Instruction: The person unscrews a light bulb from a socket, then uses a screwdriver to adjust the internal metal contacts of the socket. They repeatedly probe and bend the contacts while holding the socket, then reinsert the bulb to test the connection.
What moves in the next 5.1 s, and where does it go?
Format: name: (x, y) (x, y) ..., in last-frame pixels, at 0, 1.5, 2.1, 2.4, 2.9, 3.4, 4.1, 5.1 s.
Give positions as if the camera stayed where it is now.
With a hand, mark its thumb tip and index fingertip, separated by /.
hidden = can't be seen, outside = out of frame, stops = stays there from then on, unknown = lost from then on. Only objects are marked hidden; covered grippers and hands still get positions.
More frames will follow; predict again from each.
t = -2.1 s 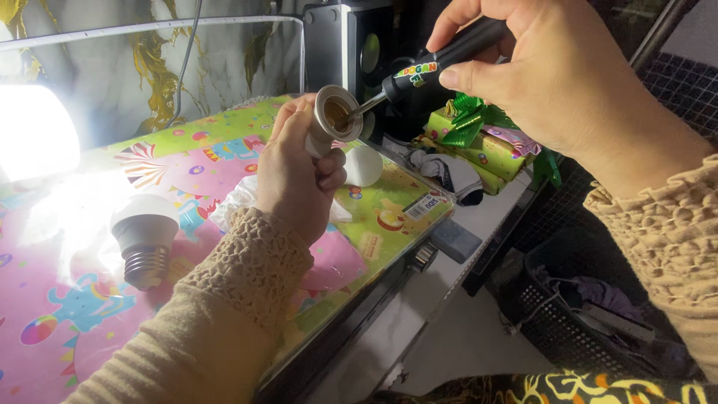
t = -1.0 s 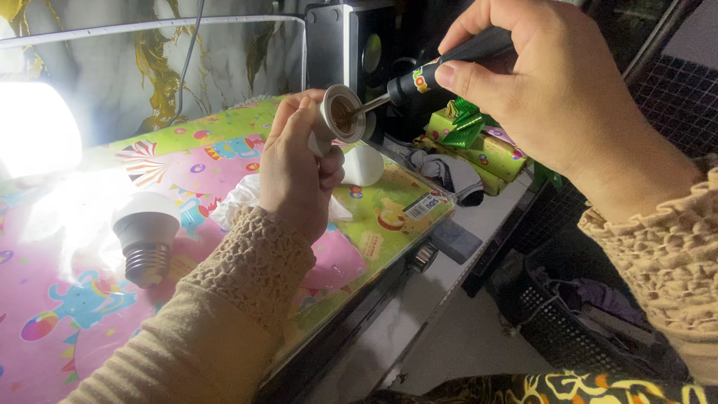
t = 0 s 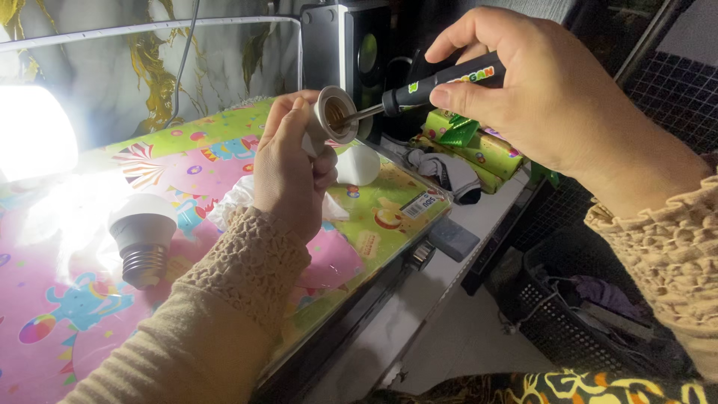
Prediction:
white plastic bulb socket: (332, 118) (325, 115) (319, 109) (312, 107) (298, 103) (305, 113) (280, 106) (334, 126)
black-handled screwdriver: (424, 91) (415, 69) (391, 66) (386, 65) (413, 24) (388, 64) (361, 145) (328, 221)
threaded brass socket insert: (337, 114) (328, 111) (322, 104) (315, 101) (300, 98) (307, 109) (281, 99) (364, 173)
left hand: (303, 106)/(316, 102) (302, 103)/(314, 97) (290, 99)/(301, 92) (280, 99)/(293, 93) (268, 96)/(281, 83) (281, 103)/(291, 94) (263, 98)/(276, 104) (308, 102)/(334, 105)
right hand: (432, 91)/(439, 62) (438, 63)/(433, 46) (408, 72)/(406, 58) (391, 60)/(388, 45) (460, 9)/(472, 14) (401, 57)/(399, 44) (376, 143)/(369, 128) (375, 156)/(332, 156)

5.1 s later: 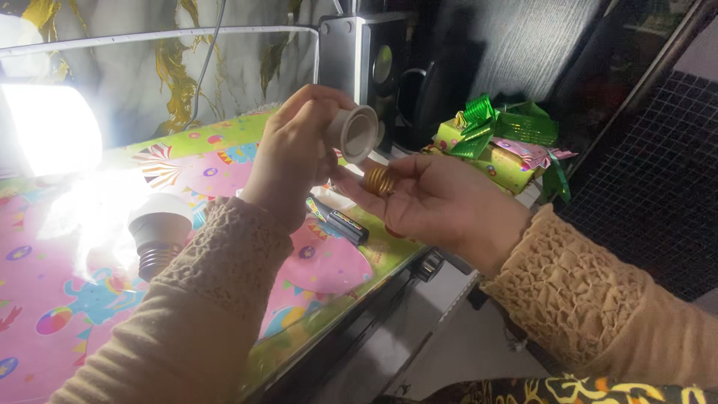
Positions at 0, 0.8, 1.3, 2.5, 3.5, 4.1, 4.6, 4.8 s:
white plastic bulb socket: (352, 132) (320, 118) (314, 116) (322, 119) (340, 135) (334, 133) (322, 123) (322, 121)
threaded brass socket insert: (379, 180) (374, 205) (368, 207) (375, 190) (343, 130) (338, 129) (323, 117) (323, 115)
left hand: (328, 108)/(353, 112) (303, 110)/(309, 120) (299, 113)/(314, 116) (311, 114)/(317, 119) (328, 128)/(341, 133) (326, 129)/(332, 130) (313, 122)/(318, 124) (312, 118)/(320, 119)
right hand: (391, 163)/(349, 161) (364, 225)/(364, 205) (374, 224)/(362, 198) (374, 205)/(369, 174) (357, 144)/(346, 92) (348, 149)/(345, 122) (405, 209)/(402, 201) (396, 226)/(401, 221)

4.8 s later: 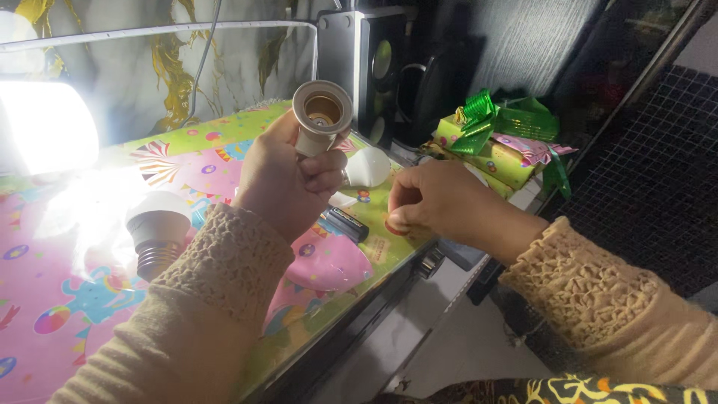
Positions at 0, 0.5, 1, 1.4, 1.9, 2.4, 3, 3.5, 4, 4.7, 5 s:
white plastic bulb socket: (321, 114) (324, 118) (327, 124) (351, 129) (355, 132) (356, 133) (364, 135) (363, 143) (373, 145) (376, 154) (377, 154)
threaded brass socket insert: (322, 109) (327, 112) (329, 119) (355, 126) (360, 129) (362, 128) (367, 132) (366, 136) (376, 140) (380, 149) (380, 148)
left hand: (311, 112)/(319, 113) (309, 108)/(317, 116) (316, 119)/(321, 123) (325, 116)/(342, 115) (348, 123)/(353, 131) (349, 126)/(355, 132) (346, 126)/(351, 135) (355, 133)/(358, 143) (365, 140)/(381, 150) (371, 143)/(374, 155) (365, 147)/(376, 155)
right hand: (396, 223)/(401, 217) (403, 214)/(404, 209) (397, 203)/(402, 199) (391, 158)/(403, 164) (384, 190)/(403, 187) (379, 187)/(403, 179) (404, 166)/(419, 168) (404, 196)/(414, 184) (445, 144)/(457, 152) (411, 198)/(431, 195) (426, 147)/(437, 152)

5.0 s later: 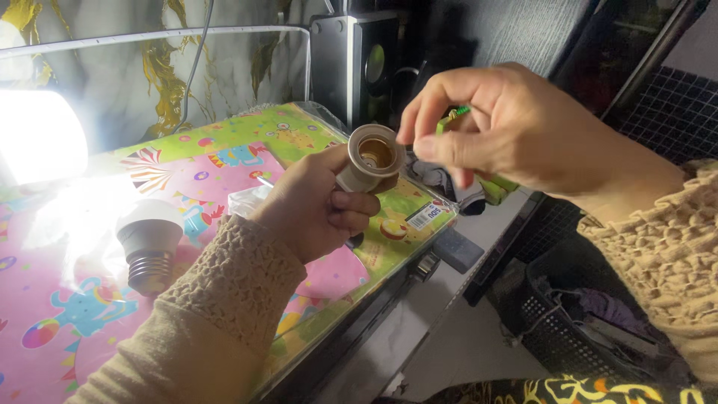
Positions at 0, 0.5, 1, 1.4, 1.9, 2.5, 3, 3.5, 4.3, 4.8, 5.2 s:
white plastic bulb socket: (372, 157) (378, 150) (383, 160) (386, 162) (295, 109) (324, 143) (334, 146) (345, 153) (358, 158) (362, 160) (366, 164)
black-handled screwdriver: (355, 240) (355, 240) (355, 240) (355, 240) (355, 240) (462, 124) (432, 100) (409, 113) (422, 111) (420, 115) (426, 116)
threaded brass socket insert: (376, 151) (380, 145) (351, 130) (327, 117) (296, 101) (326, 138) (336, 140) (348, 148) (361, 152) (364, 154) (368, 157)
left hand: (361, 150)/(372, 158) (367, 146)/(385, 152) (375, 154)/(400, 163) (376, 156)/(409, 168) (292, 113)/(317, 118) (314, 143)/(336, 151) (322, 135)/(327, 145) (334, 146)/(335, 155) (349, 149)/(366, 157) (352, 151)/(370, 160) (356, 160)/(379, 165)
right hand: (422, 151)/(433, 156) (404, 119)/(401, 116) (390, 153)/(385, 144) (389, 153)/(384, 142) (343, 180)/(344, 184) (505, 118)/(484, 126) (458, 99)/(445, 87) (414, 122)/(419, 107) (432, 116)/(435, 109) stops

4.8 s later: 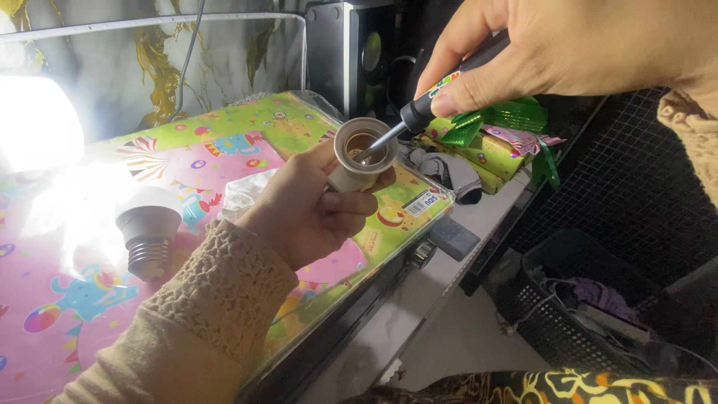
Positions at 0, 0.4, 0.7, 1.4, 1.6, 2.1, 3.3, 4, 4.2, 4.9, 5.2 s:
white plastic bulb socket: (363, 153) (368, 157) (368, 157) (371, 153) (370, 154) (371, 155) (373, 157) (374, 157) (375, 157) stops
black-handled screwdriver: (430, 104) (435, 105) (441, 96) (435, 108) (437, 115) (446, 94) (439, 111) (440, 113) (439, 113) (456, 116) (462, 105)
threaded brass socket insert: (366, 147) (370, 150) (370, 151) (372, 147) (372, 148) (373, 148) (376, 151) (378, 151) (378, 151) (382, 156) (382, 156)
left hand: (353, 143)/(372, 153) (358, 152)/(381, 157) (358, 154)/(381, 162) (360, 150)/(381, 154) (360, 149)/(380, 154) (361, 155)/(383, 157) (361, 156)/(388, 156) (364, 155)/(379, 158) (367, 155)/(383, 159) stops
right hand: (437, 108)/(442, 98) (438, 112)/(440, 102) (441, 100)/(445, 93) (427, 118)/(423, 100) (455, 122)/(437, 107) (456, 109)/(438, 95) (447, 131)/(416, 124) (440, 135)/(413, 120) (444, 136)/(416, 120) (469, 126)/(441, 127) (483, 119)/(446, 123)

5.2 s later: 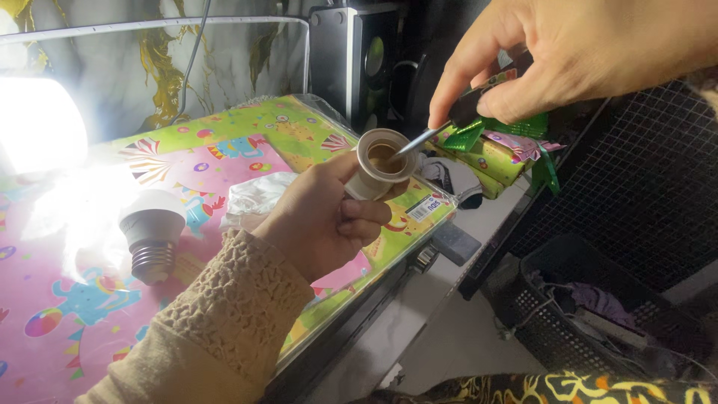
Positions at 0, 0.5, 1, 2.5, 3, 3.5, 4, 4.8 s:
white plastic bulb socket: (381, 163) (380, 161) (379, 158) (382, 159) (350, 139) (317, 153) (322, 156) (337, 168)
black-handled screwdriver: (467, 107) (460, 114) (458, 102) (456, 101) (409, 163) (365, 220) stops
threaded brass socket insert: (386, 157) (384, 156) (383, 152) (386, 155) (353, 134) (319, 148) (326, 146) (347, 161)
left hand: (370, 159)/(387, 164) (367, 152)/(372, 159) (363, 147)/(366, 158) (362, 152)/(368, 161) (336, 138)/(349, 138) (301, 151)/(308, 154) (304, 140)/(315, 151) (322, 147)/(332, 154)
right hand: (486, 121)/(449, 125) (482, 124)/(448, 127) (470, 123)/(437, 122) (480, 108)/(443, 115) (410, 157)/(383, 130) (369, 136)/(357, 132) (365, 168)/(336, 163) (376, 178)/(351, 170)

